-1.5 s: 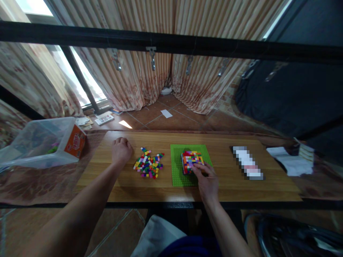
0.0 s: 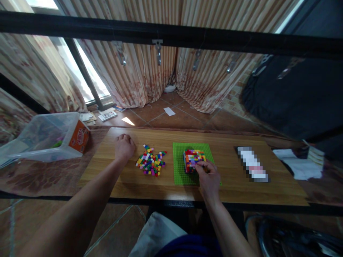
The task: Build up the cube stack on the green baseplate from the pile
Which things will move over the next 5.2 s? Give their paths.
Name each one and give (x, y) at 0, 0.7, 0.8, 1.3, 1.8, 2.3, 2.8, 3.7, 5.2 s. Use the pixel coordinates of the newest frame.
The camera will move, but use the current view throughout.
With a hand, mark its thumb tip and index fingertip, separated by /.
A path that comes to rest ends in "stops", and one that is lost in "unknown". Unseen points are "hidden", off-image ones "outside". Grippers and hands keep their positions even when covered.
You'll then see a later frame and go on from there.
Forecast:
right hand: (197, 164)/(197, 164) (196, 164)/(197, 164) (196, 165)/(197, 164) (194, 162)/(195, 162) (195, 165)/(196, 166) (196, 160)/(198, 160) (198, 161)/(199, 160) (178, 174)/(186, 154) (179, 176)/(187, 156)

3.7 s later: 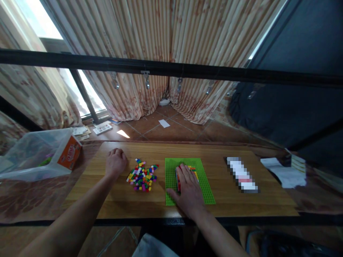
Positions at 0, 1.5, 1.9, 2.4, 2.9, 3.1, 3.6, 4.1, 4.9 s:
right hand: (169, 188)/(177, 167) (170, 191)/(178, 169) (178, 192)/(188, 171) (156, 196)/(151, 192) (152, 190)/(149, 192) (156, 195)/(152, 198) (194, 185)/(192, 184) (190, 183)/(189, 182) (190, 182)/(192, 176)

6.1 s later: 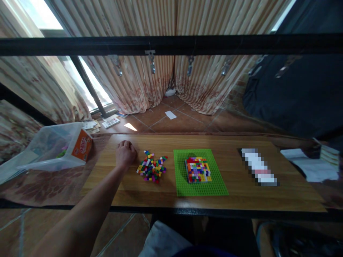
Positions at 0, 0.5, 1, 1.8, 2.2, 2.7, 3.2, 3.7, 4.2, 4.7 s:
small green brick: hidden (145, 152) (145, 152) (158, 160) (166, 165) (164, 173) hidden hidden hidden hidden

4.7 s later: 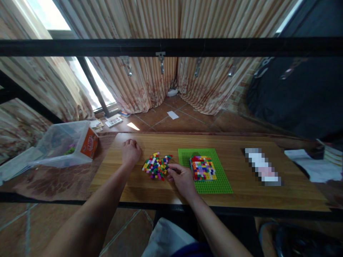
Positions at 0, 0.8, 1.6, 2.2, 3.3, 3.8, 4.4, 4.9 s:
right hand: (168, 169)/(167, 167) (169, 167)/(168, 163) (173, 159)/(168, 154) (167, 155)/(162, 156) (164, 170)/(165, 166) (169, 169)/(168, 168) (164, 166)/(164, 165) (165, 164)/(165, 162)

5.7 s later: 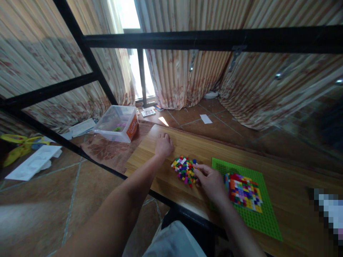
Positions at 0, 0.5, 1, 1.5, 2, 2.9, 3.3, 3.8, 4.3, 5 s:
small red brick: hidden hidden hidden hidden (184, 159) (201, 174) (202, 180) (205, 170) (204, 172) (201, 170)
right hand: (194, 168)/(192, 167) (193, 163)/(190, 165) (190, 164)/(186, 165) (184, 161)/(180, 159) (185, 161)/(185, 161) (198, 175)/(197, 174) (200, 181)/(197, 178) (205, 172)/(202, 171) (208, 170)/(202, 171) (202, 173)/(201, 170)

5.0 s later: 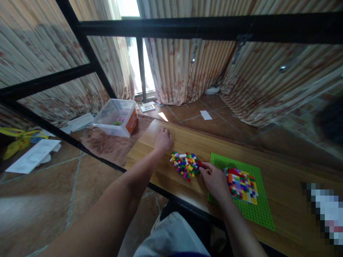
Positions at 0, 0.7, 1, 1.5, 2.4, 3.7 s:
right hand: (201, 167)/(200, 165) (184, 156)/(181, 157) (176, 154)/(175, 153) (175, 156)/(174, 157) (196, 165)/(194, 161) (197, 170)/(197, 165)

